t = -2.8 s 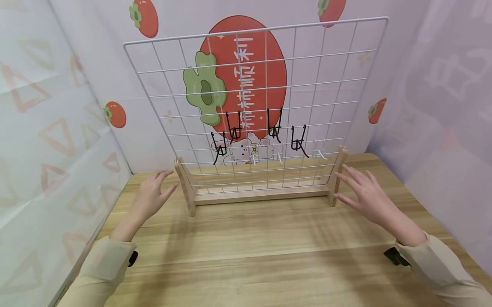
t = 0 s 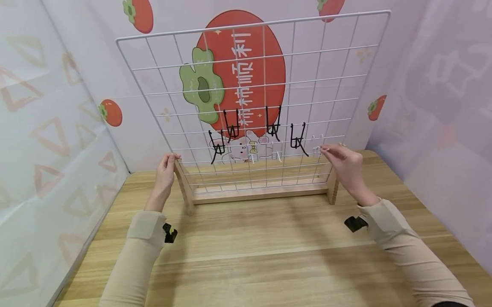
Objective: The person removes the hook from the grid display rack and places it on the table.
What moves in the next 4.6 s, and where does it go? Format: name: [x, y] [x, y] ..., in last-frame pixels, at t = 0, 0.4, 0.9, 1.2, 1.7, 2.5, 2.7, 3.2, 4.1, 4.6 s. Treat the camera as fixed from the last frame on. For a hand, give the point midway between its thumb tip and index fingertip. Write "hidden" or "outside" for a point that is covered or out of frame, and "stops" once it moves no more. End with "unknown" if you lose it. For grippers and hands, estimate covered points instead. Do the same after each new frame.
white wire hook: [317, 147] [321, 143] [321, 155] [322, 164] [323, 176] [326, 195] [326, 197] [326, 201] [324, 206] [321, 205]
right hand: [324, 150] [329, 148] [328, 160] [330, 170] [331, 183] [331, 198] [331, 200] [330, 203] [325, 207] [323, 209]

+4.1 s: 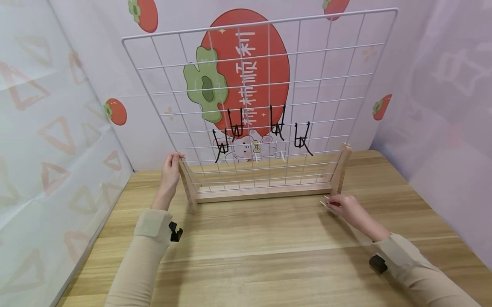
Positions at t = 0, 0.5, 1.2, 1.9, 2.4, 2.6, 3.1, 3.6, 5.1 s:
right hand: [329, 207] [326, 209] [322, 213] [317, 212] [317, 200] [319, 190] [317, 170] [312, 154] [310, 138]

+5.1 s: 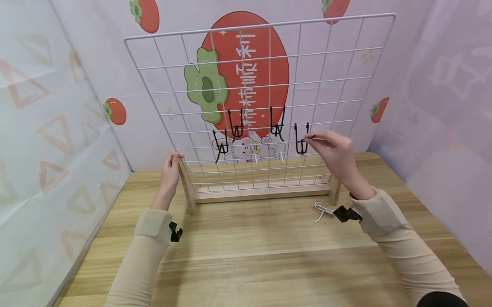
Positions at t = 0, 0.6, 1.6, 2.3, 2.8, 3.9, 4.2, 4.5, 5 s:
black wire hook: [302, 140] [304, 134] [307, 149] [307, 162] [305, 170] [303, 194] [303, 199] [305, 201] [307, 204]
right hand: [309, 139] [311, 132] [315, 148] [315, 161] [312, 170] [305, 193] [304, 196] [304, 197] [305, 201]

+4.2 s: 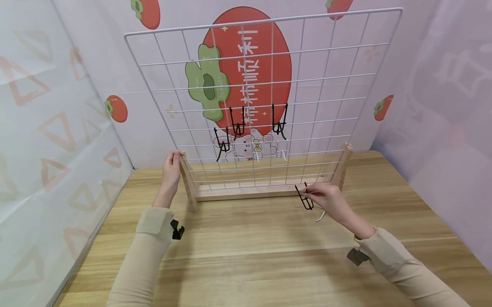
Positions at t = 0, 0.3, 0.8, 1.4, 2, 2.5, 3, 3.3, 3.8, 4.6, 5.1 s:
black wire hook: [305, 198] [307, 200] [308, 203] [310, 206] [307, 206] [302, 205] [299, 208] [298, 209] [299, 213] [305, 210] [305, 210]
right hand: [306, 195] [306, 197] [307, 200] [306, 203] [301, 206] [298, 212] [297, 216] [298, 218] [295, 219] [294, 173] [294, 158]

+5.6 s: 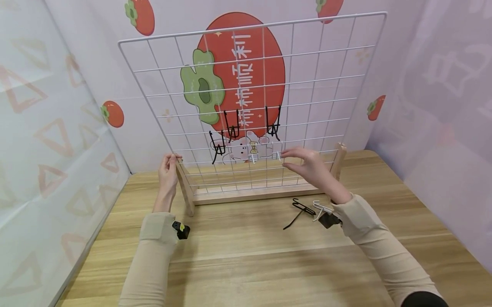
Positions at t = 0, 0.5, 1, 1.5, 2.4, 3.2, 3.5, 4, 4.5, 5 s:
white wire hook: [278, 153] [278, 153] [277, 153] [277, 151] [279, 151] [283, 162] [284, 169] [284, 181] [282, 194] [281, 200]
right hand: [283, 162] [280, 163] [280, 161] [280, 156] [284, 157] [288, 170] [291, 177] [288, 189] [286, 200] [284, 204]

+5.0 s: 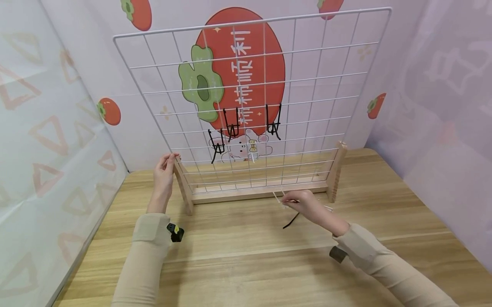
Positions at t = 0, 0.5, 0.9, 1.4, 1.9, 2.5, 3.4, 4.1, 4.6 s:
white wire hook: [281, 200] [281, 203] [281, 204] [279, 206] [277, 209] [275, 211] [277, 215] stops
right hand: [284, 204] [283, 206] [284, 208] [281, 210] [278, 216] [274, 223] [272, 210] [276, 185] [281, 168]

